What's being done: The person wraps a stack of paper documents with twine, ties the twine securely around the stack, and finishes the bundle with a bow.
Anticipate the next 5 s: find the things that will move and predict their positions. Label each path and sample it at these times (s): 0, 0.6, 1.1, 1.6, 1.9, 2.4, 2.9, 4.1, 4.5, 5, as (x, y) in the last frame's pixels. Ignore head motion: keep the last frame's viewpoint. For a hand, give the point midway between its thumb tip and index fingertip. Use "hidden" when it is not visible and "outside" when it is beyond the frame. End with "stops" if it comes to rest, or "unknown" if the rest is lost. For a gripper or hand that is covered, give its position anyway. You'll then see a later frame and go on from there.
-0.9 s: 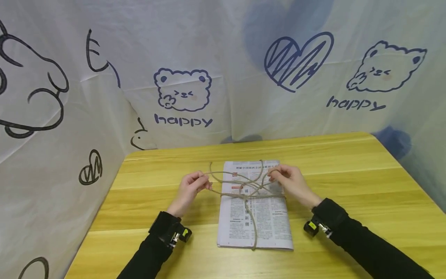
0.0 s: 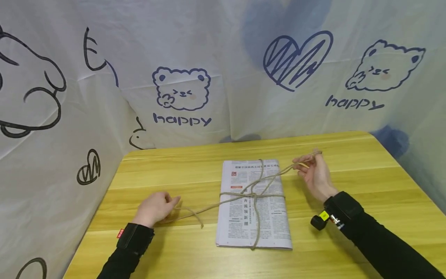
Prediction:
left hand: (179, 198) (209, 204) (178, 190) (176, 166) (175, 152) (202, 146) (233, 149) (229, 154) (222, 155) (225, 174)
right hand: (299, 155) (286, 162) (303, 160) (302, 151) (295, 142) (266, 159) (250, 169) (256, 159) (257, 150) (258, 152)

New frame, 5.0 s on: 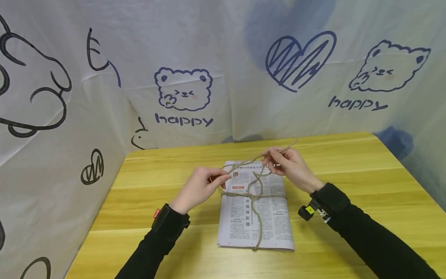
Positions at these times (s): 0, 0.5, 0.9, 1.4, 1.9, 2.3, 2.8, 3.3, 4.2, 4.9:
left hand: (228, 177) (233, 184) (218, 180) (214, 193) (196, 183) (142, 180) (182, 187) (228, 195) (204, 176) (193, 194)
right hand: (262, 154) (264, 166) (263, 178) (265, 176) (286, 157) (350, 140) (316, 170) (268, 188) (285, 174) (301, 185)

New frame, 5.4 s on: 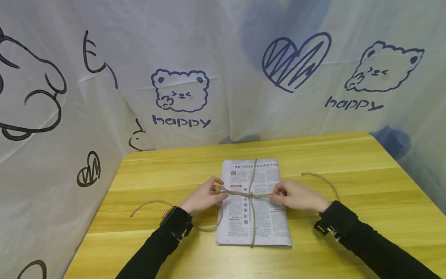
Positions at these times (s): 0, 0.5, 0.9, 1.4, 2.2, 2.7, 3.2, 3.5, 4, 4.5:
left hand: (225, 189) (225, 199) (224, 201) (219, 204) (221, 182) (223, 186) (201, 183) (188, 162) (196, 184) (227, 174)
right hand: (268, 197) (271, 197) (273, 197) (273, 195) (235, 187) (234, 185) (239, 175) (238, 175) (236, 175) (239, 172)

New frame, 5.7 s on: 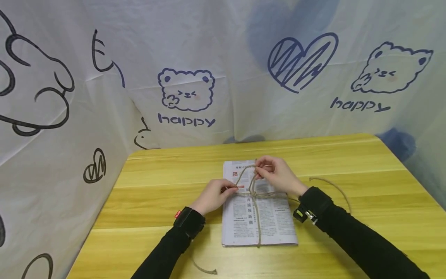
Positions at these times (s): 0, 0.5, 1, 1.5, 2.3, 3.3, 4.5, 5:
left hand: (237, 188) (241, 187) (241, 188) (238, 190) (237, 193) (241, 193) (225, 177) (227, 167)
right hand: (251, 168) (258, 174) (298, 199) (305, 204) (291, 165) (251, 171) (256, 169) (256, 168)

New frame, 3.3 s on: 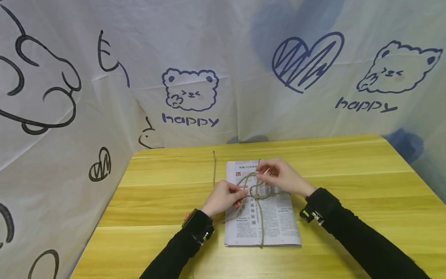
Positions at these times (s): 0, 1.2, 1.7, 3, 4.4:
left hand: (244, 193) (229, 177) (231, 167) (236, 191) (232, 173)
right hand: (254, 171) (259, 169) (259, 168) (261, 167) (262, 206)

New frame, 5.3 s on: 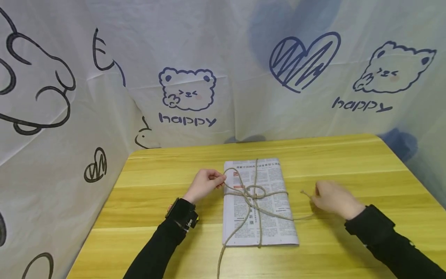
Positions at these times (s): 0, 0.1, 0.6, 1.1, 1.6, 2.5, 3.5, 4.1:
left hand: (224, 177) (224, 178) (224, 180) (226, 184) (241, 182) (239, 182) (245, 189) (246, 191)
right hand: (304, 194) (292, 190) (262, 204) (258, 193) (258, 190) (285, 201) (257, 186) (256, 183)

